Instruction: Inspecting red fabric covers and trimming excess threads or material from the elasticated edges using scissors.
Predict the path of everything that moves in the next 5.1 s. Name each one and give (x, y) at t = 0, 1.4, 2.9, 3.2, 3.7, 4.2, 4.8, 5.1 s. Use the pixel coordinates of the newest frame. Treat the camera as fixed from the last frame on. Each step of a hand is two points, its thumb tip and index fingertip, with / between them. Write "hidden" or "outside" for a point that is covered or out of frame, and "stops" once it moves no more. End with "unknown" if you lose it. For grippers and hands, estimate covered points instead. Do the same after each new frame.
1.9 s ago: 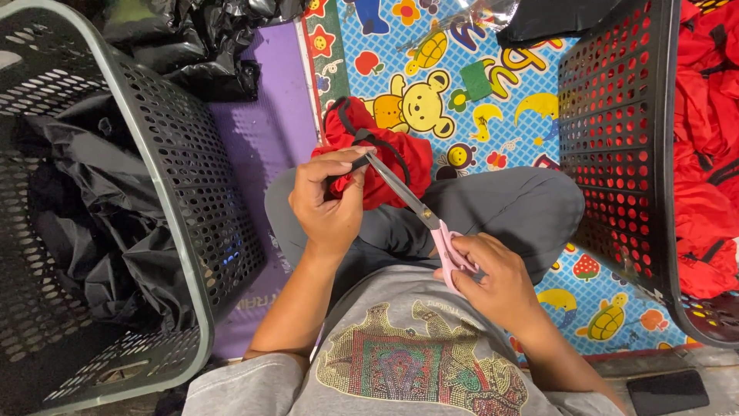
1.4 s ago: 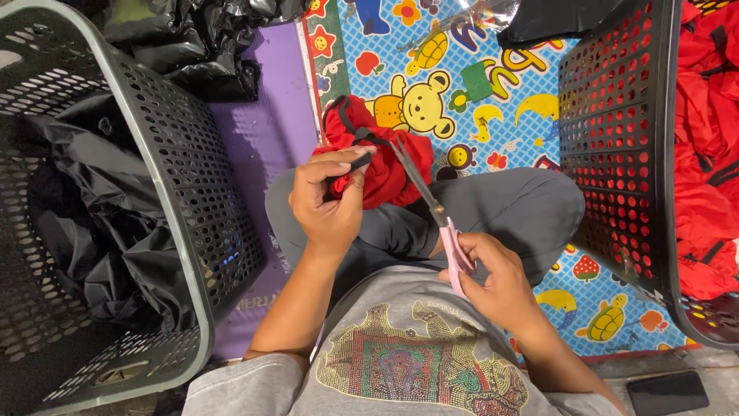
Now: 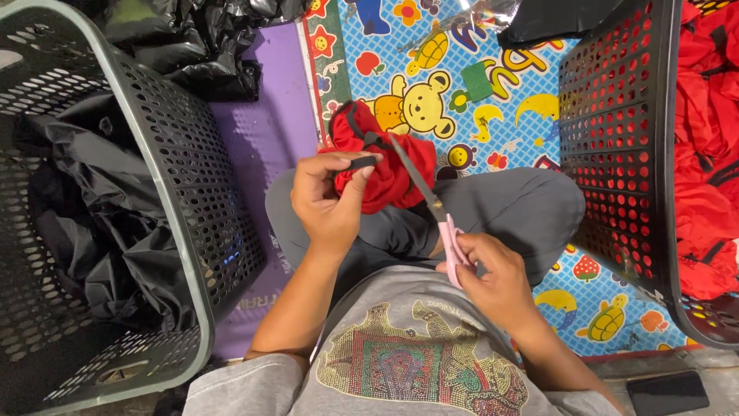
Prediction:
red fabric cover with black elastic edge: (383, 164) (387, 200) (378, 209) (377, 211) (377, 211) (376, 213) (376, 213) (379, 202)
pink-handled scissors: (439, 213) (455, 215) (438, 224) (438, 224) (436, 228) (431, 223) (433, 222) (446, 216)
left hand: (372, 166)/(352, 169) (356, 168)/(345, 153) (352, 183)/(343, 167) (353, 185)/(345, 166) (350, 181)/(340, 160) (351, 181)/(341, 160) (349, 178)/(339, 155) (352, 173)/(348, 161)
right hand: (451, 265)/(450, 245) (469, 263)/(474, 238) (467, 269)/(465, 240) (471, 266)/(465, 242) (467, 274)/(464, 244) (456, 266)/(460, 241) (454, 265)/(457, 240) (460, 265)/(465, 237)

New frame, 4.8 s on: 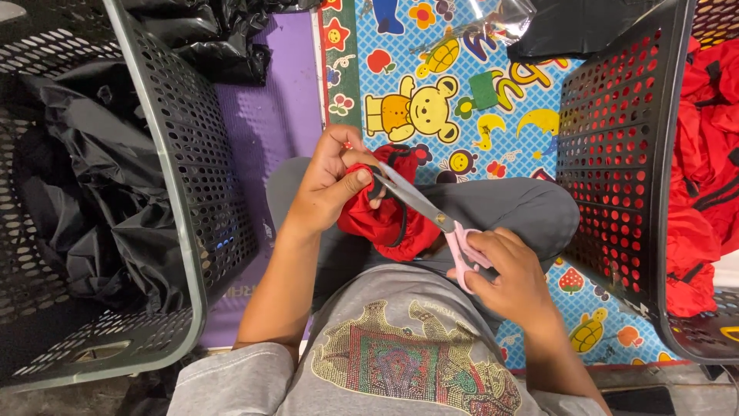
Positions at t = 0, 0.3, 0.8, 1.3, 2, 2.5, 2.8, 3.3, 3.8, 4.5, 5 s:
red fabric cover with black elastic edge: (390, 209) (395, 199) (396, 196) (396, 189) (401, 178) (406, 167) (410, 172) (422, 170) (433, 182) (435, 189) (440, 194)
pink-handled scissors: (446, 223) (457, 218) (447, 220) (448, 215) (483, 133) (468, 120) (465, 121) (480, 123) stops
left hand: (366, 172)/(359, 148) (371, 167)/(367, 154) (374, 168)/(369, 156) (382, 167)/(375, 157) (366, 155)/(365, 147) (375, 165)/(375, 154) (378, 172)/(377, 157) (398, 186)/(403, 171) (406, 188)/(410, 181) (403, 190)/(414, 199) (403, 190)/(432, 193)
right hand: (458, 268)/(464, 244) (463, 269)/(472, 242) (458, 264)/(466, 239) (458, 254)/(466, 235) (480, 172)/(489, 162) (475, 147)/(479, 144) (471, 151)/(476, 140) (415, 198)/(417, 183) (465, 179)/(456, 196) (467, 194)/(465, 204) (451, 205)/(451, 216)

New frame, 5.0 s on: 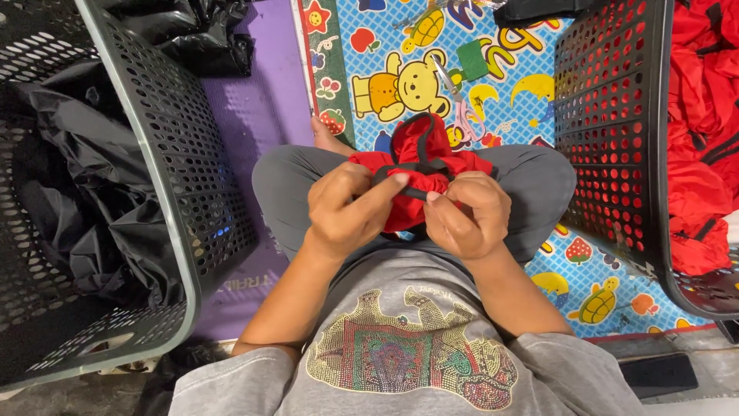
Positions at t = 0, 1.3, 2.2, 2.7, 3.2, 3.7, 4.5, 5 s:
red fabric cover with black elastic edge: (416, 174) (423, 181) (436, 185) (438, 186) (436, 186) (434, 186) (418, 171) (425, 178)
left hand: (376, 173)/(404, 174) (339, 183)/(351, 179) (345, 192)/(372, 181) (364, 193)/(371, 187) (376, 191)/(374, 188) (375, 189)/(370, 187) (330, 147)/(343, 157) (396, 174)/(403, 176)
right hand: (431, 185)/(431, 196) (494, 163)/(491, 165) (518, 156)/(513, 158) (515, 158)/(513, 160) (511, 160)/(509, 162) (506, 161)/(502, 162) (498, 158)/(502, 185) (426, 187)/(447, 177)

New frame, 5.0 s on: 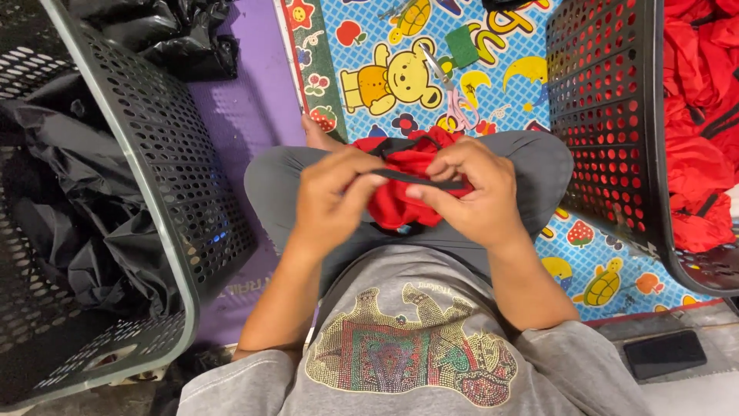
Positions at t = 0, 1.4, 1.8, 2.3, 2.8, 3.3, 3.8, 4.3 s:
red fabric cover with black elastic edge: (409, 176) (378, 168) (384, 156) (388, 166) (392, 182) (415, 180) (406, 175) (413, 173)
left hand: (379, 174)/(387, 175) (288, 153)/(295, 162) (290, 129)/(299, 129) (263, 160)/(254, 130) (245, 165)/(253, 177) (341, 156)/(348, 158) (362, 166)/(356, 177) (263, 163)/(259, 180)
right hand: (411, 184)/(431, 173) (487, 177)/(477, 162) (520, 134)/(517, 154) (554, 161)/(565, 152) (575, 164)/(558, 182) (528, 178)/(515, 191) (463, 176)/(455, 188) (504, 172)/(503, 184)

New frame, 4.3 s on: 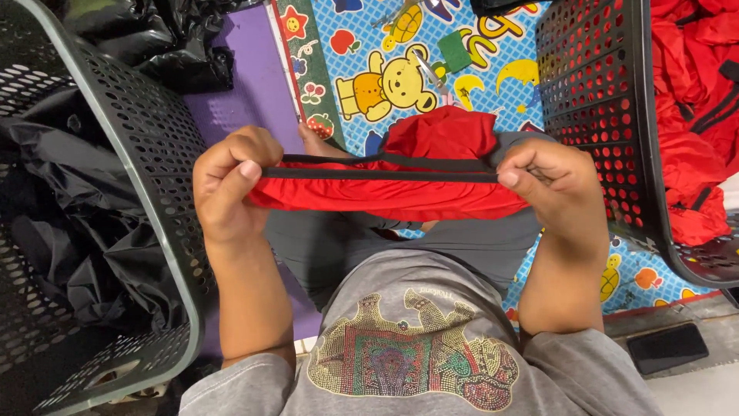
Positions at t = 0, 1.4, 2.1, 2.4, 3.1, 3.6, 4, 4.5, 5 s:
red fabric cover with black elastic edge: (406, 173) (404, 171) (407, 172) (409, 178) (402, 173) (402, 168) (384, 174) (392, 172) (394, 171)
left hand: (258, 167)/(255, 184) (252, 149)/(257, 159) (279, 144)/(297, 143) (302, 177)/(313, 177) (320, 146)/(321, 143) (370, 161)/(360, 167) (298, 155)/(292, 159) (265, 154)/(259, 163) (260, 159)/(251, 165)
right hand: (496, 171)/(495, 182) (551, 148)/(534, 165) (518, 138)/(512, 142) (492, 170)/(488, 179) (461, 170)/(455, 176) (424, 166)/(414, 178) (435, 185)/(424, 172) (467, 178)/(461, 161) (485, 176)/(475, 166)

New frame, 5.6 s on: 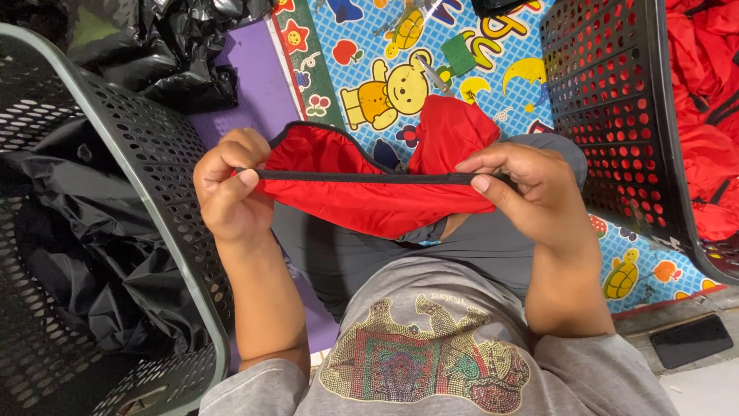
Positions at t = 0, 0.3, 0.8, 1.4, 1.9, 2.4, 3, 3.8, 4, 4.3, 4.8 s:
red fabric cover with black elastic edge: (386, 180) (386, 182) (389, 180) (389, 183) (395, 155) (397, 163) (407, 164) (396, 175) (397, 179) stops
left hand: (257, 181)/(250, 185) (265, 183)/(259, 188) (270, 185)/(263, 190) (300, 187)/(303, 187) (244, 166)/(259, 187) (232, 169)/(251, 190) (299, 164)/(302, 170) (390, 183)/(405, 186) (389, 190)/(401, 182) (386, 191)/(400, 188) (393, 191)/(393, 189)
right hand: (475, 179)/(466, 170) (475, 178)/(467, 171) (482, 172)/(472, 166) (450, 182)/(454, 171) (498, 174)/(497, 188) (514, 184)/(504, 195) (457, 170)/(452, 167) (425, 185)/(433, 163) (426, 183)/(429, 173) (439, 178)/(432, 175) (431, 181)/(429, 179)

